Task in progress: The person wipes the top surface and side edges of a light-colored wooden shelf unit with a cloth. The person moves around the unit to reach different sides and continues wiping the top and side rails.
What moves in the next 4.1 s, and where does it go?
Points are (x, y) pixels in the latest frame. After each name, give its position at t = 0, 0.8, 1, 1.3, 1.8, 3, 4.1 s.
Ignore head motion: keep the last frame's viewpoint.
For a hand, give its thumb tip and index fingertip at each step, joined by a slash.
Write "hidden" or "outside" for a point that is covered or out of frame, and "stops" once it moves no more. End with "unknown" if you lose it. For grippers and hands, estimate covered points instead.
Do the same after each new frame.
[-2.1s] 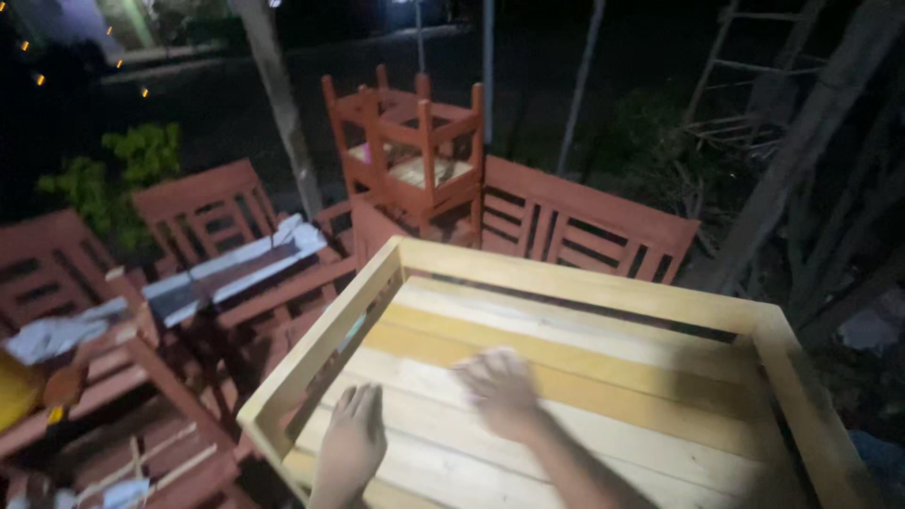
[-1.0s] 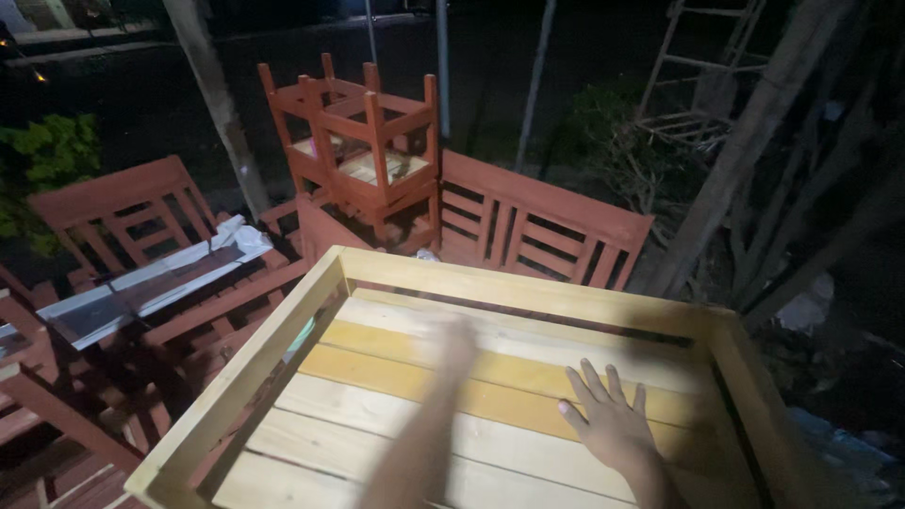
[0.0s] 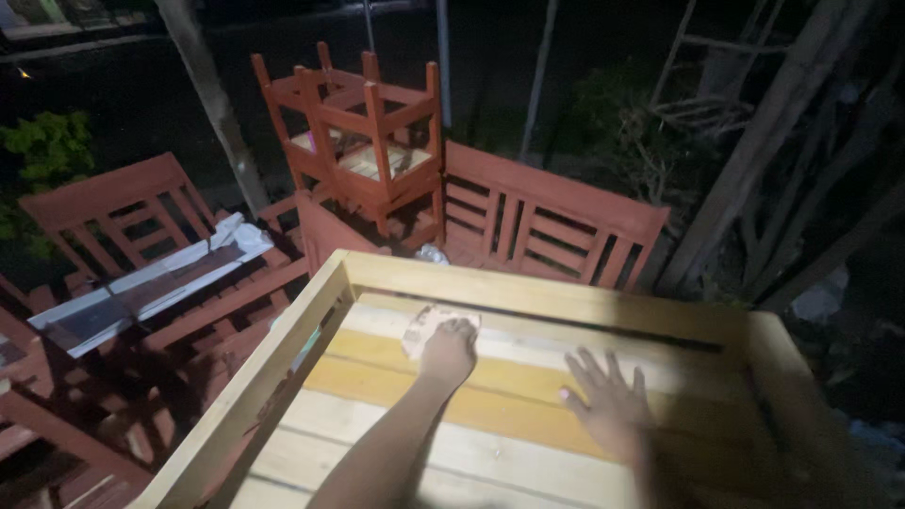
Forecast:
pale pink cloth: (436, 331) (425, 328) (367, 310) (506, 334) (377, 321) (456, 404) outside
left hand: (450, 324)/(455, 322) (436, 319)/(436, 321) (398, 314)/(399, 311) (519, 341)/(524, 332) (417, 319)/(422, 316) (460, 405)/(480, 398) outside
right hand: (563, 397)/(571, 358) (563, 396)/(571, 359) (562, 396)/(570, 359) (563, 393)/(573, 357) (667, 427)/(694, 398) (701, 407)/(713, 399) outside

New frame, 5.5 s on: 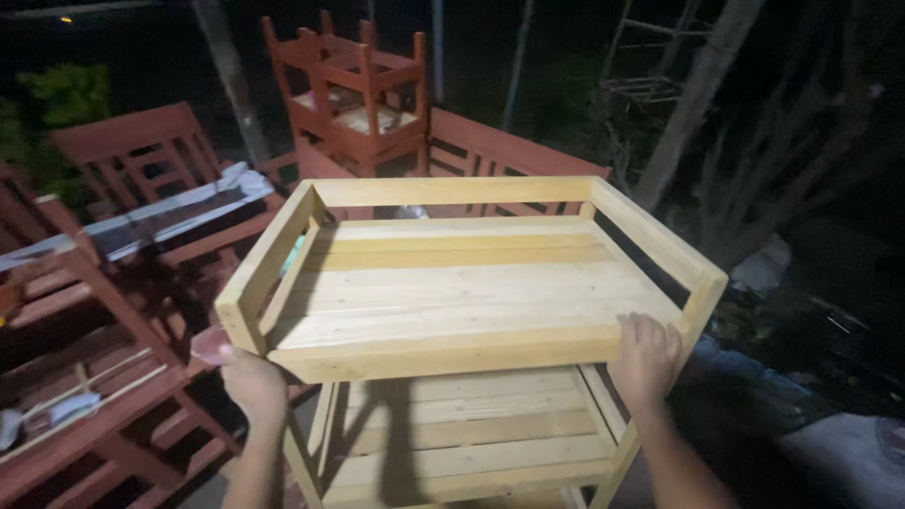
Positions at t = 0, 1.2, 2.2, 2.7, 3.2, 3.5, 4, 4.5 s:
light wooden shelf unit: (460, 346) (463, 347) (363, 369) (215, 421) (207, 372) (186, 359) (181, 360) (174, 357)
pale pink cloth: (212, 346) (219, 350) outside outside outside outside outside outside
left hand: (229, 338)/(248, 352) (236, 342)/(265, 348) (9, 423)/(54, 438) outside outside outside outside outside
right hand: (618, 348)/(618, 323) (706, 282)/(694, 288) (575, 228)/(559, 240) (412, 214)/(405, 236) (362, 186)/(356, 205) (328, 185)/(329, 213) (322, 197)/(324, 213) (254, 299)/(271, 254)

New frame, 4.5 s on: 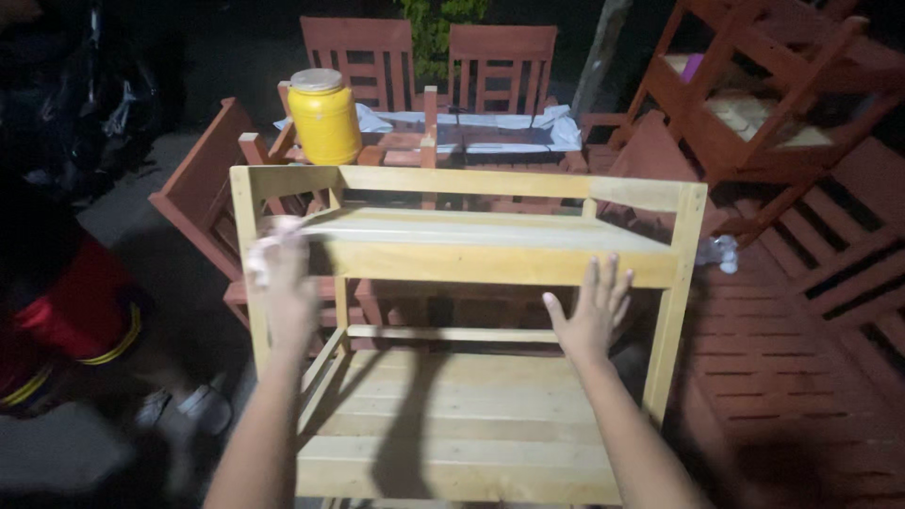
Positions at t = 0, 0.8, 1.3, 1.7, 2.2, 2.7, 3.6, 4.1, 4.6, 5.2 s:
pale pink cloth: (273, 252) (513, 245) (406, 252) (347, 247) (534, 255) (561, 251) (555, 255) (496, 254) (487, 271) (483, 265)
left hand: (302, 281)/(288, 238) (521, 253)/(511, 229) (457, 265)/(445, 239) (400, 274)/(401, 244) (531, 288)/(573, 262) (551, 285)/(584, 260) (572, 282)/(591, 251) (500, 283)/(535, 257) (489, 306)/(528, 287) (475, 300)/(514, 282)
right hand: (550, 297)/(598, 261) (670, 266)/(684, 245) (672, 269)/(652, 272) (665, 269)/(644, 277) (670, 274)/(642, 289) (667, 278)/(643, 291) (665, 274)/(641, 290) (666, 274)/(639, 287) (661, 284)/(636, 297) (665, 280)/(641, 291)

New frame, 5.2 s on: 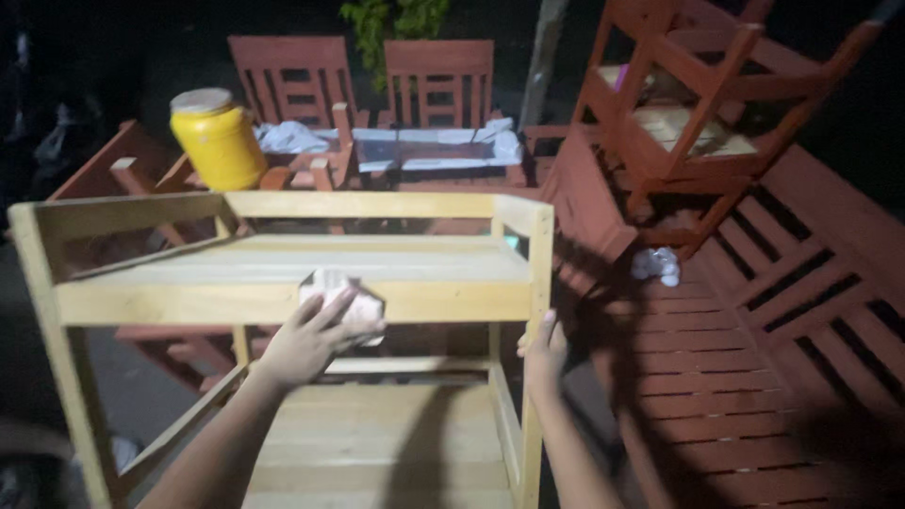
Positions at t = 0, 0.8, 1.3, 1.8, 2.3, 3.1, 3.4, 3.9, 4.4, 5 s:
pale pink cloth: (345, 307) (395, 286) (298, 289) (426, 300) (491, 297) (350, 292) (154, 294) (119, 295) (123, 308) (102, 306)
left hand: (339, 345)/(378, 325) (389, 329)/(434, 308) (288, 327)/(337, 311) (403, 330)/(457, 324) (475, 333)/(516, 311) (340, 331)/(370, 310) (177, 333)/(204, 306) (140, 343)/(161, 317) (145, 332)/(118, 283) (167, 315)/(115, 298)
right hand: (551, 313)/(531, 324) (547, 311)/(531, 317) (551, 313)/(536, 322) (555, 307)/(540, 319) (551, 308)/(562, 280) (465, 283)/(500, 244) (338, 304)/(355, 267) (329, 318)/(361, 268) stops

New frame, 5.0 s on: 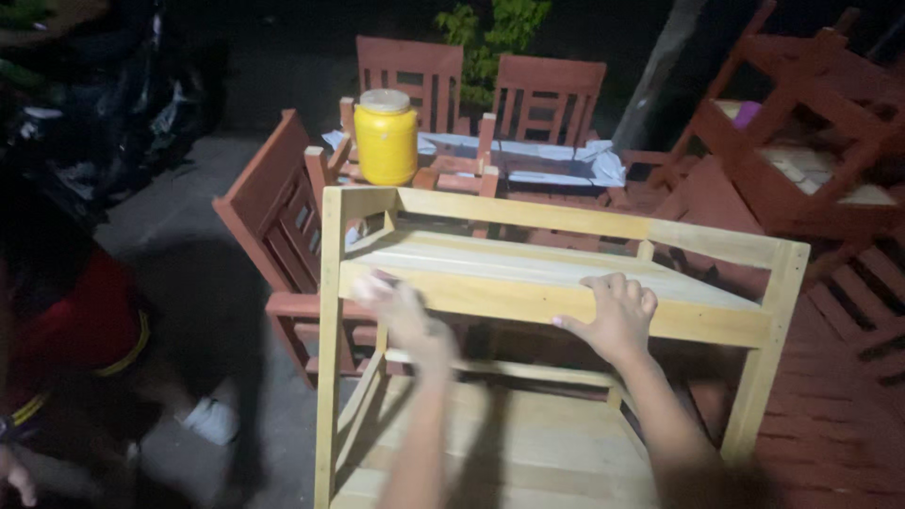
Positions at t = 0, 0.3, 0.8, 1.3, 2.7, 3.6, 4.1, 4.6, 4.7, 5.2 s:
pale pink cloth: (376, 291) (355, 287) (371, 286) (379, 282) (354, 280) (355, 289) (344, 270) (469, 294) (387, 273) (692, 320)
left hand: (423, 306)/(390, 286) (413, 298)/(379, 281) (417, 299)/(390, 278) (419, 307)/(394, 280) (376, 298)/(361, 278) (383, 313)/(368, 290) (363, 290)/(368, 273) (452, 300)/(458, 281) (383, 303)/(395, 278) (653, 340)/(691, 309)
right hand: (557, 322)/(584, 285) (557, 333)/(587, 282) (577, 322)/(584, 284) (583, 324)/(585, 283) (590, 330)/(589, 282) (593, 324)/(592, 280) (593, 322)/(593, 280) (619, 329)/(628, 289) (670, 332)/(687, 294) (710, 329)/(724, 296)

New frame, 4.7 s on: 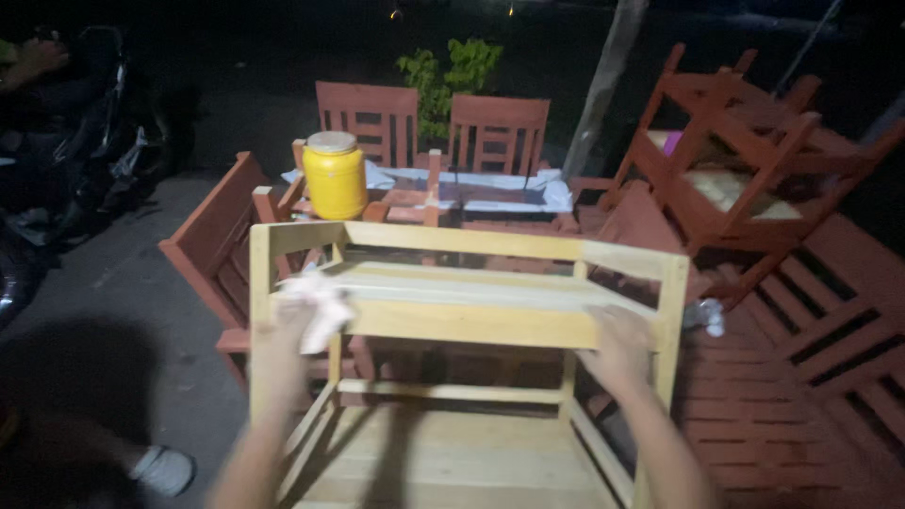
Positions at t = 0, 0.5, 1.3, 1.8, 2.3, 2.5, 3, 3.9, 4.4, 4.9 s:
pale pink cloth: (315, 304) (595, 332) (420, 320) (513, 330) (509, 334) (363, 315) (350, 299) (555, 320) (367, 305) (369, 306)
left hand: (310, 332)/(324, 308) (563, 353)/(592, 322) (418, 330)/(423, 308) (499, 348)/(501, 323) (491, 351)/(497, 326) (385, 341)/(375, 308) (397, 301)/(352, 269) (551, 361)/(569, 318) (393, 331)/(392, 289) (401, 321)/(394, 288)
right hand: (576, 345)/(587, 309) (622, 340)/(630, 310) (607, 343)/(623, 311) (596, 348)/(620, 308) (593, 347)/(617, 309) (594, 345)/(618, 306) (595, 343)/(618, 305) (606, 342)/(616, 303) (602, 351)/(615, 304) (548, 378)/(555, 323)

